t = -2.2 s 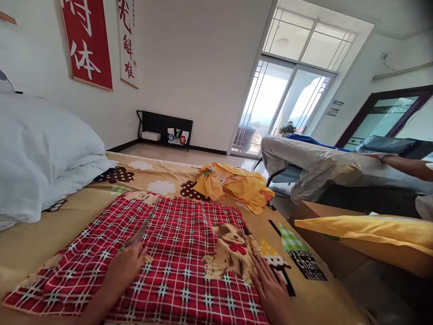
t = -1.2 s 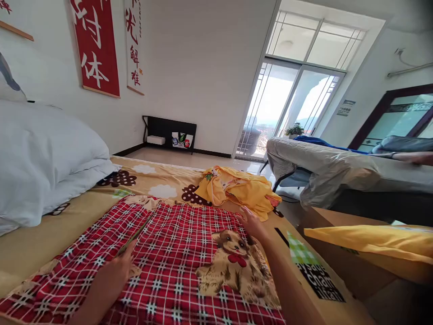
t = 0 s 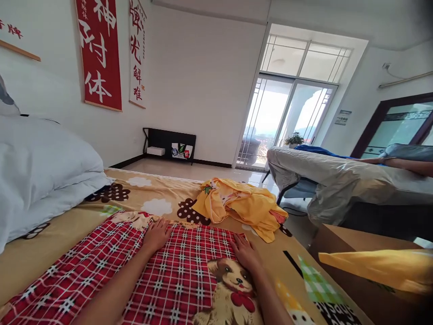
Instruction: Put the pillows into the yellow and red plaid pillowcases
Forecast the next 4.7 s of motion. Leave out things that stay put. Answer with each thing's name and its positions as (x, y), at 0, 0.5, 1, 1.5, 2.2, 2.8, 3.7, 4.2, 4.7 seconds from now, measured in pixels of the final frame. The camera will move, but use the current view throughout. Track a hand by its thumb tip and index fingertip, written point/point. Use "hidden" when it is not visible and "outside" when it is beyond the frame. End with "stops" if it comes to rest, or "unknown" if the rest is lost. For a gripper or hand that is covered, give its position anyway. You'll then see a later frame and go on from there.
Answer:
pillow with red and gray pattern: (7, 97) (7, 97) (7, 97) (7, 97) (7, 97) (7, 97) outside outside hidden
left hand: (173, 229)/(171, 222) (180, 307)/(194, 276) outside outside/(3, 305) (11, 300)/(37, 274) (41, 311)/(55, 284) unknown
right hand: (232, 241)/(234, 234) outside/(234, 299) outside outside (31, 282)/(32, 266) (114, 222)/(126, 215) outside outside outside

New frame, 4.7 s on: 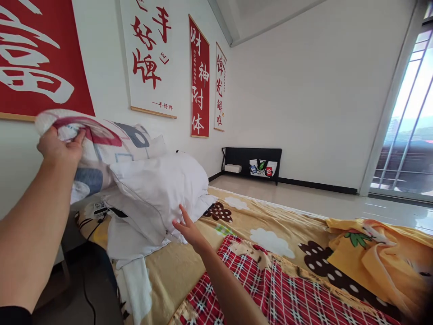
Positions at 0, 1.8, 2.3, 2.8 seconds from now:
pillow with red and gray pattern: (101, 149) outside (391, 222) (249, 273)
left hand: (60, 127)/(66, 117) (418, 269)/(374, 243) (252, 224)/(245, 216) (196, 220)/(193, 222)

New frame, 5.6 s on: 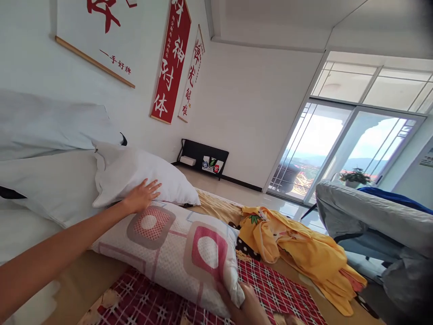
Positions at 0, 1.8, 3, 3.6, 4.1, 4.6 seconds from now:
red plaid pillowcase: (203, 316) (203, 316) (215, 294) outside outside outside
pillow with red and gray pattern: (173, 248) (148, 262) (146, 258) (138, 254) (139, 255) hidden
left hand: (148, 201)/(158, 198) outside/(194, 306) (188, 227)/(208, 204) (199, 234)/(207, 228) (204, 279)/(210, 272) unknown
right hand: (219, 290)/(222, 304) (212, 241)/(206, 236) (179, 311)/(182, 303) (202, 292)/(203, 296) (233, 285)/(224, 282) (224, 278)/(224, 272)

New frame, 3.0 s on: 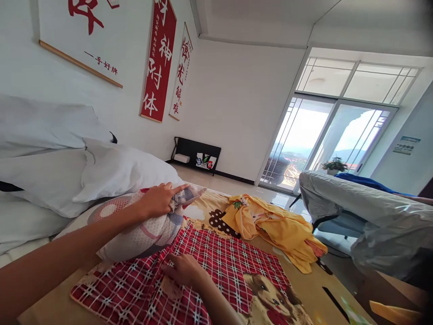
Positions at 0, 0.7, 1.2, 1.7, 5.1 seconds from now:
red plaid pillowcase: (202, 266) (202, 294) (213, 295) (214, 299) (218, 285)
pillow with red and gray pattern: (132, 226) (127, 225) (130, 230) hidden (145, 239)
left hand: (168, 203)/(187, 186) (179, 210)/(187, 206) (186, 247)/(192, 242) unknown
right hand: (163, 269)/(168, 266) (184, 258)/(185, 261) (208, 250)/(202, 248) (200, 243)/(201, 239) (139, 304)/(140, 292)

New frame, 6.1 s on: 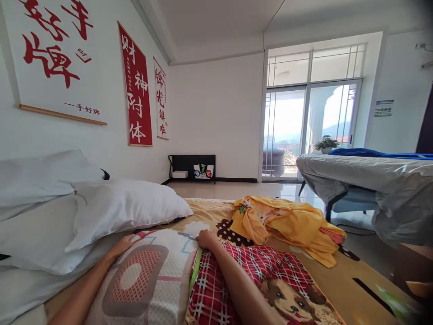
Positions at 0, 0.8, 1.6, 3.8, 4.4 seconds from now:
red plaid pillowcase: (257, 275) (249, 308) (237, 293) (232, 298) (249, 307)
pillow with red and gray pattern: (152, 275) hidden (143, 270) (143, 279) (166, 277)
right hand: (196, 240)/(199, 235) (200, 259)/(197, 257) (169, 312)/(171, 310) outside outside

